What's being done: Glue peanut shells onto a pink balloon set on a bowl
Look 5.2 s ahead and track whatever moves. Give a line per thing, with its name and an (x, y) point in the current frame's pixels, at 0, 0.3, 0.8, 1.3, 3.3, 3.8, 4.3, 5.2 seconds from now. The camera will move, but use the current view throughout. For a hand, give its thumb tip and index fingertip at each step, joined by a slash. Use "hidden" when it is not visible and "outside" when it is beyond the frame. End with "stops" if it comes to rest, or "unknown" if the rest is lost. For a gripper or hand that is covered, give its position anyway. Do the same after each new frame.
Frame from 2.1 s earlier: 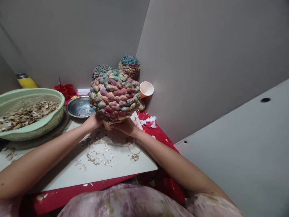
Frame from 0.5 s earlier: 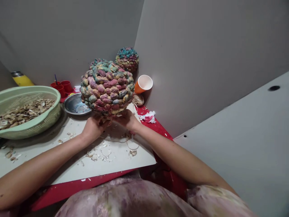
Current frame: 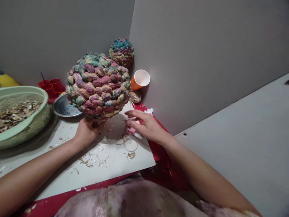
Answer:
painted peanut-shell ball on a stem: (98, 87) (95, 87) (96, 91) (96, 91) hidden (98, 148) (101, 133) (106, 132)
pink hot glue gun: (132, 128) (135, 127) (143, 122) (162, 118) hidden hidden (126, 125) (116, 118)
left hand: (105, 122)/(103, 123) (99, 125)/(98, 129) (89, 127)/(89, 128) (89, 129)/(88, 130) unknown
right hand: (126, 122)/(123, 118) (143, 133)/(141, 127) (151, 127)/(148, 121) (150, 124)/(151, 133) (126, 126)/(133, 129) unknown

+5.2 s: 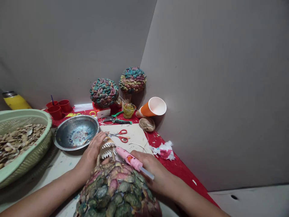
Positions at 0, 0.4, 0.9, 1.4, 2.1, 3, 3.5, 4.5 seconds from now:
painted peanut-shell ball on a stem: (116, 192) (116, 191) (120, 207) (107, 152) (97, 113) (108, 116) (109, 117) (112, 118)
pink hot glue gun: (130, 159) (129, 156) (127, 154) (130, 153) (136, 151) (128, 157) (121, 159) (138, 159)
left hand: (108, 155)/(107, 134) (91, 171)/(95, 152) (86, 213)/(93, 196) unknown
right hand: (131, 170)/(135, 170) (129, 166)/(131, 167) (124, 163)/(128, 168) unknown

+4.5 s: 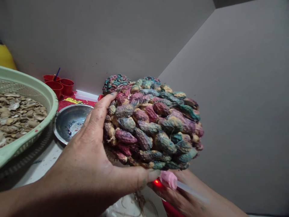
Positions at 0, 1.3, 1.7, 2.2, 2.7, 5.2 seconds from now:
painted peanut-shell ball on a stem: (153, 127) (153, 127) (153, 127) (152, 127) (152, 126) (122, 126)
pink hot glue gun: (165, 180) (165, 177) (164, 177) (163, 178) (168, 180) (155, 196)
left hand: (141, 161)/(121, 90) (145, 164)/(118, 92) (134, 157)/(119, 92) (145, 162)/(118, 93) (143, 168)/(116, 93) (112, 179)/(105, 142)
right hand: (153, 178)/(159, 194) (143, 176)/(154, 191) (142, 177)/(154, 190) (142, 174)/(141, 180) (159, 179)/(164, 186) (118, 162)/(107, 155)

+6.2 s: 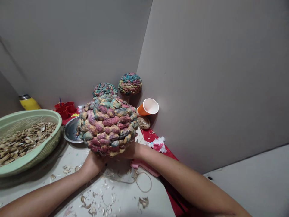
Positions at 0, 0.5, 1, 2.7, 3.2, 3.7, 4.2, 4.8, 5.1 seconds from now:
painted peanut-shell ball on a stem: (108, 127) (108, 124) (107, 124) (101, 120) (96, 121) (100, 119) (102, 121) (108, 124) (108, 124)
crumpled white tissue: (158, 145) (158, 145) (158, 145) (158, 145) (155, 144) (155, 142) (155, 135) (160, 140) (146, 157)
left hand: (112, 154)/(112, 145) (110, 152)/(110, 149) (110, 153)/(106, 144) (109, 155)/(106, 151) stops

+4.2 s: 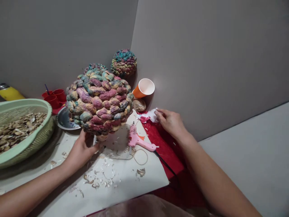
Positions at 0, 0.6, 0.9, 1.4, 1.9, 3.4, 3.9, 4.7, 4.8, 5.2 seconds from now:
pink hot glue gun: (138, 139) (138, 139) (138, 139) (138, 139) (138, 139) (170, 135) (184, 130) (206, 126) (265, 128) (224, 130)
crumpled white tissue: (150, 116) (155, 119) (142, 134) (143, 145) (143, 150) (145, 133) (156, 146) (156, 137) (179, 123) (175, 155)
right hand: (155, 112)/(155, 113) (163, 113)/(157, 117) (167, 123)/(148, 128) (158, 147)/(140, 142) (171, 193)/(160, 170) (178, 144)/(164, 131) (190, 135)/(175, 134) (208, 135)/(193, 118) (245, 138)/(217, 122) (210, 138)/(189, 139)

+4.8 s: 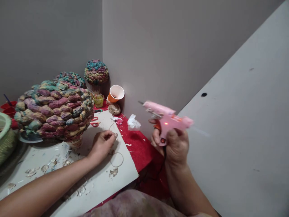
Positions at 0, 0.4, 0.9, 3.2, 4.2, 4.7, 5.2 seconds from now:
painted peanut-shell ball on a stem: (55, 112) (55, 112) (55, 112) hidden (69, 113) (69, 113) hidden
pink hot glue gun: (168, 120) (153, 124) (206, 112) (104, 129) (108, 134) (94, 145) (87, 147)
crumpled white tissue: (133, 123) (138, 150) hidden hidden hidden hidden hidden
left hand: (117, 134)/(115, 141) (137, 141)/(130, 126) unknown
right hand: (165, 128)/(156, 119) (148, 132)/(140, 135) (192, 126)/(181, 117) (98, 137)/(110, 145) (102, 139)/(113, 150) (95, 152)/(96, 152) (92, 148)/(92, 154)

